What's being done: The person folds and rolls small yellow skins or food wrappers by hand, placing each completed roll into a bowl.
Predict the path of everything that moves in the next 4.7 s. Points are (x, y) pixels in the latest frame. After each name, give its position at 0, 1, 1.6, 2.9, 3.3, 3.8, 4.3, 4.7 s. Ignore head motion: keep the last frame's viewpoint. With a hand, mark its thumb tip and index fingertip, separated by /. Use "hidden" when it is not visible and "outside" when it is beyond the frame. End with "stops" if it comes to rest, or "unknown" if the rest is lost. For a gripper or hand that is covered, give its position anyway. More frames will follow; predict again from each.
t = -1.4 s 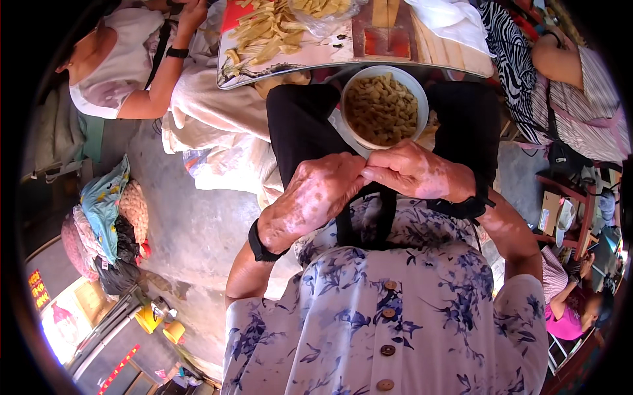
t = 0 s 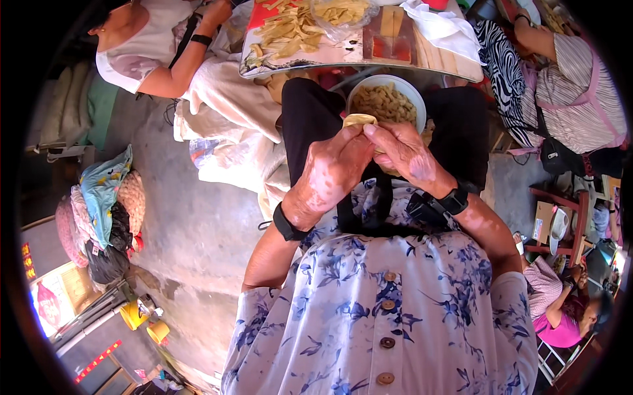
long yellow tofu skin strip: (358, 120) (359, 143) (365, 134) (382, 147) (379, 135) (387, 132) (389, 138) (392, 135)
left hand: (368, 148)/(371, 136) (346, 139)/(350, 128) (359, 133)/(371, 128) (370, 145)/(372, 152) (356, 139)/(359, 149) (368, 141)/(375, 135) (361, 141)/(361, 159) (386, 146)/(388, 124)
right hand: (367, 129)/(370, 149) (364, 147)/(368, 150) (370, 141)/(374, 142) (396, 157)/(398, 134) (408, 140)/(408, 135) (409, 131)/(413, 133) (418, 134)/(419, 134) (413, 133)/(417, 138)

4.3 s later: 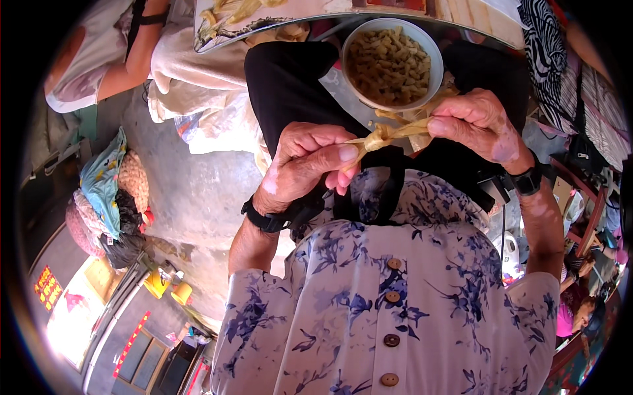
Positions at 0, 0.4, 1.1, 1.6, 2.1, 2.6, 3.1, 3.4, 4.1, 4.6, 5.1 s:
long yellow tofu skin strip: (392, 133) (397, 121) (390, 25) outside (437, 38) (425, 120) (398, 150) (345, 131) (325, 138) (328, 76) (358, 84)
left hand: (350, 146)/(353, 167) (388, 139)/(392, 107) (352, 21)/(353, 21) outside (371, 14)/(363, 28) (372, 85)/(365, 42) (386, 149)/(389, 142) (312, 128)/(314, 119) (291, 136)/(286, 145) (339, 100)/(345, 74) (367, 113)/(368, 105)
right hand: (434, 126)/(435, 123) (427, 122)/(432, 125) (420, 28)/(427, 39) outside/(433, 6) (451, 41)/(453, 57) (439, 124)/(444, 129) (404, 154)/(416, 156) (375, 142)/(389, 141) (357, 149)/(366, 140) (336, 96)/(332, 84) (367, 97)/(366, 120)

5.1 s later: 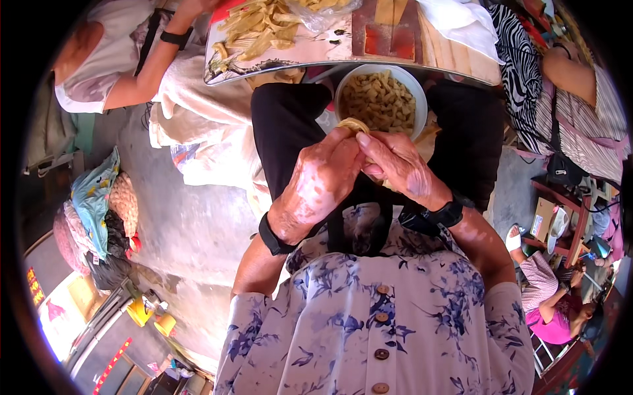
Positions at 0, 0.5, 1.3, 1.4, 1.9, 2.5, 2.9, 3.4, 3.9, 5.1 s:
long yellow tofu skin strip: (353, 125) (363, 116) (348, 149) (347, 150) (352, 171) (369, 155) (373, 155) (380, 156) (397, 183) (412, 50)
left hand: (361, 152)/(362, 144) (344, 146)/(339, 132) (345, 155)/(355, 149) (347, 154)/(354, 149) (361, 189)/(364, 183) (360, 155)/(366, 170) (348, 161)/(353, 171) (365, 173)/(364, 130) (373, 188)/(369, 185) (372, 35)/(364, 40)
right hand: (361, 137)/(359, 158) (375, 118)/(356, 129) (349, 163)/(357, 161) (349, 164)/(355, 161) (358, 177)/(356, 160) (377, 166)/(390, 158) (403, 160)/(408, 149) (410, 160)/(410, 150) (421, 180)/(427, 174) (426, 49)/(427, 58)

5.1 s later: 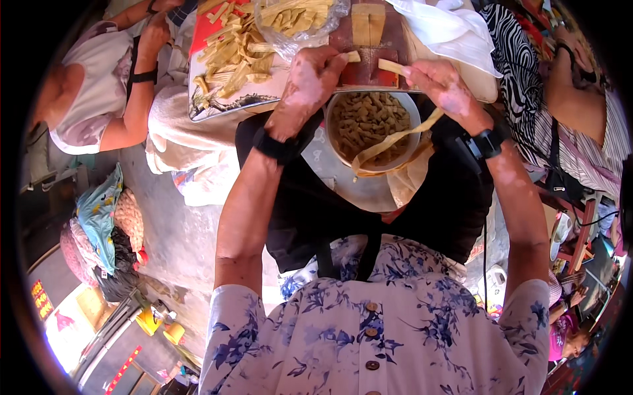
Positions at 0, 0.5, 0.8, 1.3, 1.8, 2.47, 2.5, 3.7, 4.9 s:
long yellow tofu skin strip: (392, 67) (376, 168) (371, 201) (312, 194) (316, 217) (320, 170) (323, 169) (342, 168) (336, 202)
left hand: (348, 56)/(342, 61) (361, 156)/(357, 125) (357, 211)/(361, 202) (286, 188)/(296, 175) (299, 222)/(293, 225) (323, 188)/(328, 176) (324, 188)/(330, 177) (321, 167)/(315, 152) (324, 198)/(338, 190)
right hand: (407, 66)/(410, 74) (393, 175)/(397, 178) (374, 214)/(381, 210) (333, 207)/(351, 202) (337, 223)/(348, 217) (330, 180)/(322, 172) (332, 179)/(325, 173) (345, 172)/(338, 173) (344, 202)/(333, 197)

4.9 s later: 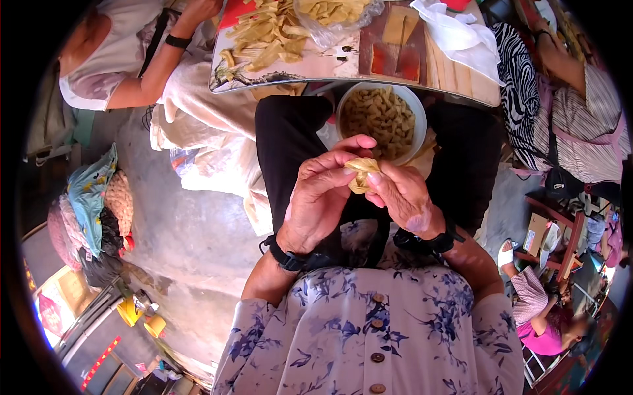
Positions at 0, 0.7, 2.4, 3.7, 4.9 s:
long yellow tofu skin strip: (362, 173) (376, 162) (388, 196) (394, 81) (403, 142)
left hand: (351, 167)/(366, 160) (372, 166)/(380, 172) (389, 212)/(385, 195) (360, 76)/(360, 81) (375, 122)/(367, 85)
right hand: (371, 172)/(356, 170) (384, 168)/(390, 151) (403, 198)/(402, 186) (424, 90)/(427, 92) (422, 154)/(421, 157)

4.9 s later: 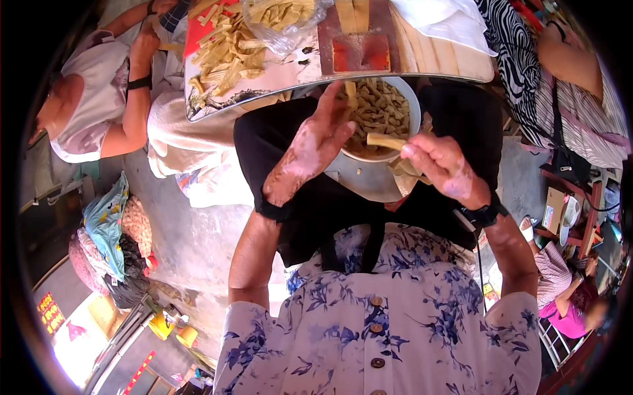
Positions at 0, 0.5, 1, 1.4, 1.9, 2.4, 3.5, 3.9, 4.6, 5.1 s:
long yellow tofu skin strip: (386, 141) (373, 204) (338, 195) (335, 226) (192, 200) (308, 150) (404, 121) (398, 129) (393, 132) (395, 139)
left hand: (355, 123)/(341, 84) (365, 204)/(364, 202) (328, 193)/(329, 182) (322, 233)/(312, 233) (138, 203)/(156, 225) (318, 175)/(319, 158) (389, 115)/(389, 108) (387, 124)/(391, 117) (382, 129)/(394, 120) (388, 146)/(392, 141)
right hand: (408, 151)/(409, 154) (377, 210)/(383, 205) (348, 201)/(364, 196) (353, 230)/(368, 221) (236, 209)/(256, 199) (320, 178)/(331, 177) (405, 124)/(393, 129) (397, 136)/(393, 142) (399, 134)/(385, 131) (398, 146)/(397, 132)

